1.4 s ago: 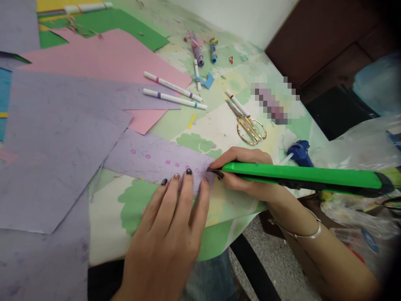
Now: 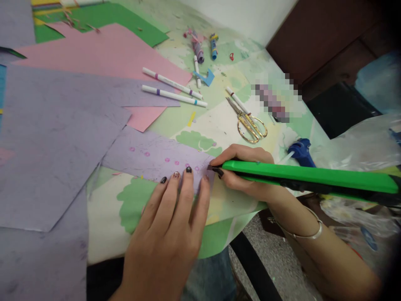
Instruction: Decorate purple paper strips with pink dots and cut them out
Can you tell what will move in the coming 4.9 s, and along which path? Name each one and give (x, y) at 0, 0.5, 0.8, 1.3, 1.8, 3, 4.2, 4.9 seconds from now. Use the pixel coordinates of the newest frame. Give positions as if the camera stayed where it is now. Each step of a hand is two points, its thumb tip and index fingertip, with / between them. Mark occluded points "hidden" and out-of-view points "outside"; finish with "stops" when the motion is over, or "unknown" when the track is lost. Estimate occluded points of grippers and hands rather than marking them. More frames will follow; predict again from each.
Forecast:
green utility knife: (304, 178) (305, 207) (307, 201) (307, 202) (309, 205) (312, 203) (312, 200) (315, 202)
purple paper strip with pink dots: (158, 158) (158, 158) (158, 159) (158, 158) (158, 158) (161, 168) stops
right hand: (223, 169)/(213, 165) (222, 174)/(214, 168) (222, 172)/(216, 168) (222, 173)/(216, 168) (224, 175)/(216, 169) (225, 168)/(221, 163) stops

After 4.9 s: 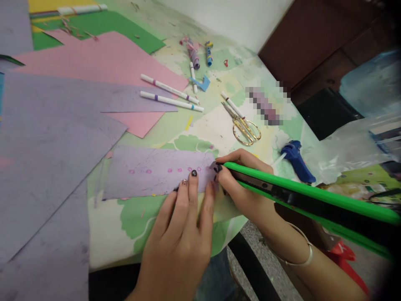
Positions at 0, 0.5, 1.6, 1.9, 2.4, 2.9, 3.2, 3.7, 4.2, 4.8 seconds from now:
green utility knife: (304, 200) (302, 199) (299, 181) (296, 185) (295, 186) (295, 186) (296, 187) (295, 191) stops
right hand: (224, 171)/(219, 166) (223, 169)/(218, 166) (214, 170)/(222, 164) stops

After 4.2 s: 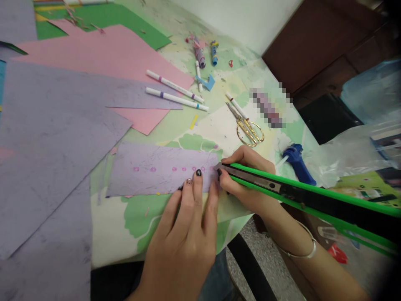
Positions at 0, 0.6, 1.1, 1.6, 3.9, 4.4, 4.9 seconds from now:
green utility knife: (306, 196) (304, 196) (305, 194) (305, 200) (328, 167) (327, 152) (344, 185)
purple paper strip with pink dots: (164, 170) (164, 169) (164, 170) (164, 170) (188, 93) (151, 90) (158, 100)
right hand: (221, 172)/(227, 170) (221, 172)/(227, 169) (222, 172)/(228, 170) (221, 173)/(228, 171) (234, 148)/(243, 144) (227, 135)/(214, 140) (228, 155)/(246, 146)

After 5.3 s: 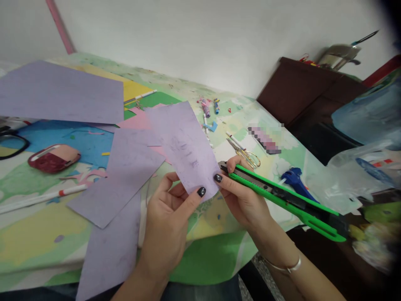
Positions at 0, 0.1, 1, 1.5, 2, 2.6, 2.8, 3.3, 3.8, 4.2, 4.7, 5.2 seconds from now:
green utility knife: (279, 194) (277, 195) (250, 175) (243, 169) (243, 170) (247, 171) (247, 171) (248, 170) (258, 184) (263, 194) (262, 195) (261, 181)
purple paper strip with pink dots: (184, 149) (191, 154) (184, 170) (185, 173) (184, 172) (184, 172) (184, 172) (184, 172) (184, 172) (184, 172) (184, 173) (177, 175)
left hand: (205, 185)/(191, 171) (204, 190)/(185, 172) (208, 226)/(205, 200) (199, 229)/(204, 201) (199, 228)/(206, 201) (200, 227)/(205, 201) (201, 229)/(205, 200) (203, 227)/(204, 201) (204, 225)/(205, 200) (193, 222)/(202, 200) (200, 224)/(203, 200) (200, 228)/(208, 204)
right hand: (219, 177)/(233, 173) (218, 180)/(230, 176) (207, 190)/(206, 182) (209, 192)/(202, 188) (208, 190)/(202, 188) (208, 190)/(202, 190) (208, 190)/(202, 189) (209, 190)/(203, 190) (208, 192)/(204, 190) (210, 194)/(205, 193) (210, 194)/(205, 193) (211, 190)/(207, 188)

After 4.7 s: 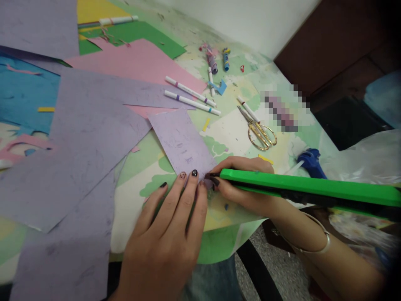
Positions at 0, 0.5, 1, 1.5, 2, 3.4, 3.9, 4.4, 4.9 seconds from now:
green utility knife: (301, 188) (303, 168) (292, 158) (300, 164) (297, 160) (297, 155) (305, 178) (306, 176) (302, 145)
purple paper strip with pink dots: (182, 148) (171, 151) (164, 160) (164, 161) (159, 174) (154, 201) (161, 193) (161, 193) (160, 202)
left hand: (203, 219)/(208, 188) (202, 224)/(215, 194) (194, 214)/(210, 185) (196, 217)/(211, 186) (200, 216)/(212, 187) (205, 229)/(216, 198) (199, 214)/(216, 188) (199, 216)/(216, 188) (211, 216)/(202, 186)
right hand: (216, 179)/(210, 178) (220, 173)/(213, 171) (222, 172)/(215, 170) (222, 173)/(215, 171) (223, 173)/(215, 169) (224, 171)/(216, 168) (222, 172)/(219, 170) (221, 170)/(219, 171) (221, 171)/(216, 169)

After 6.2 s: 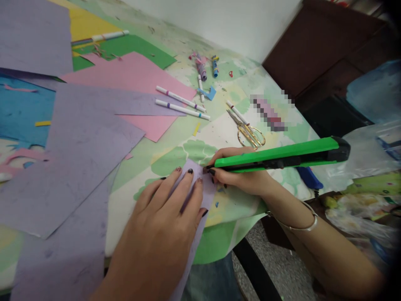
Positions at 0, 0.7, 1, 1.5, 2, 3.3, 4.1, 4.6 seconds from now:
green utility knife: (276, 157) (280, 172) (283, 173) (281, 169) (287, 179) (288, 175) (294, 176) (295, 192)
purple paper strip with pink dots: (191, 222) (198, 234) (201, 235) (216, 239) (213, 229) (236, 220) (237, 218) (231, 213)
left hand: (201, 206)/(204, 184) (203, 209)/(205, 184) (205, 208)/(205, 184) (210, 210)/(204, 183) (208, 207)/(205, 182) (215, 219)/(208, 191) (223, 216)/(211, 193) (225, 216)/(210, 194)
right hand: (213, 172)/(208, 170) (213, 174)/(209, 174) (212, 173)/(211, 176) (213, 173)/(209, 174) (214, 175)/(210, 175) (215, 174)/(211, 174) (213, 174)/(224, 186) (215, 175)/(219, 184)

